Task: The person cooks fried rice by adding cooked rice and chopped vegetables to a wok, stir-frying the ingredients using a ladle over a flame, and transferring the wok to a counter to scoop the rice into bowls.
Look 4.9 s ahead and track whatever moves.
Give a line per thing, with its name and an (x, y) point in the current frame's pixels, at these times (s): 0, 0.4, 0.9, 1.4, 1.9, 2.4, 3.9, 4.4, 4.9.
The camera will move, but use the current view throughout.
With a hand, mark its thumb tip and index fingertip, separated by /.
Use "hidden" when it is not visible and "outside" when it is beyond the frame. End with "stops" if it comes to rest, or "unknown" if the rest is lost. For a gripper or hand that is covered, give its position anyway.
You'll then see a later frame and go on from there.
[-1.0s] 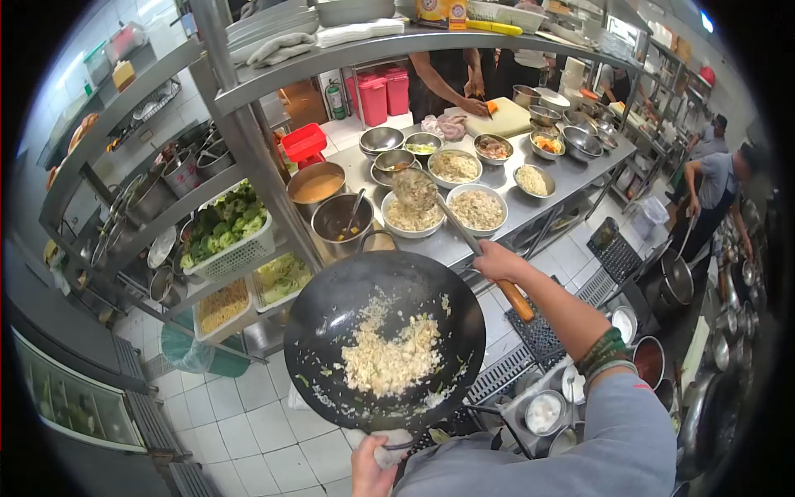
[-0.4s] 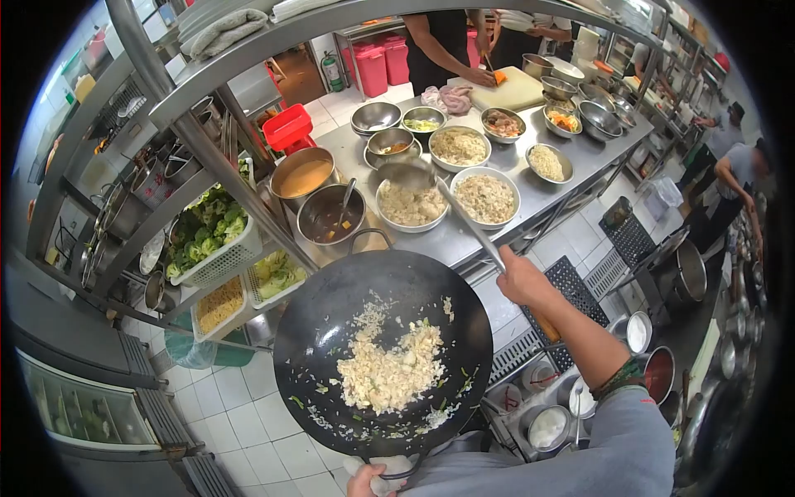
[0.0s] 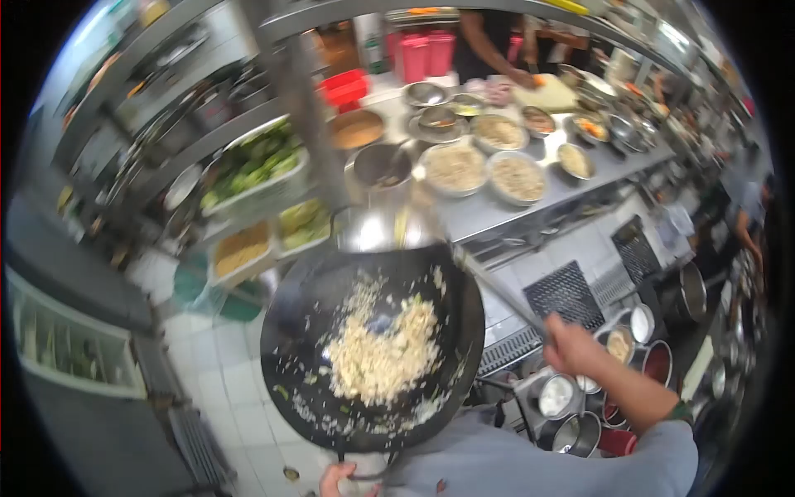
large black wok: (373, 343) (292, 374) (287, 367) (395, 333) (423, 301) (413, 310) (459, 106) (443, 88) (437, 90)
metal ladle with wooden handle: (484, 278) (424, 311) (355, 384) (518, 310) (556, 220) (542, 228) (540, 161) (571, 195) (542, 200)
gray cloth pot holder: (366, 470) (344, 478) (326, 444) (378, 442) (385, 427) (351, 426) (406, 167) (404, 144) (402, 141)
left hand: (350, 457)/(354, 447) (326, 457)/(334, 448) (330, 446)/(321, 427) (375, 433)/(383, 425) (372, 415)/(380, 410) (351, 425)/(355, 413) (416, 158)/(416, 152) (410, 140)/(412, 132) (408, 132)/(408, 129)
right hand: (545, 340)/(544, 321) (483, 385)/(483, 375) (397, 420)/(397, 415) (541, 358)/(538, 353) (564, 264)/(567, 256) (559, 283)/(565, 272) (566, 220)/(565, 193) (604, 249)/(599, 221) (573, 258)/(568, 231)

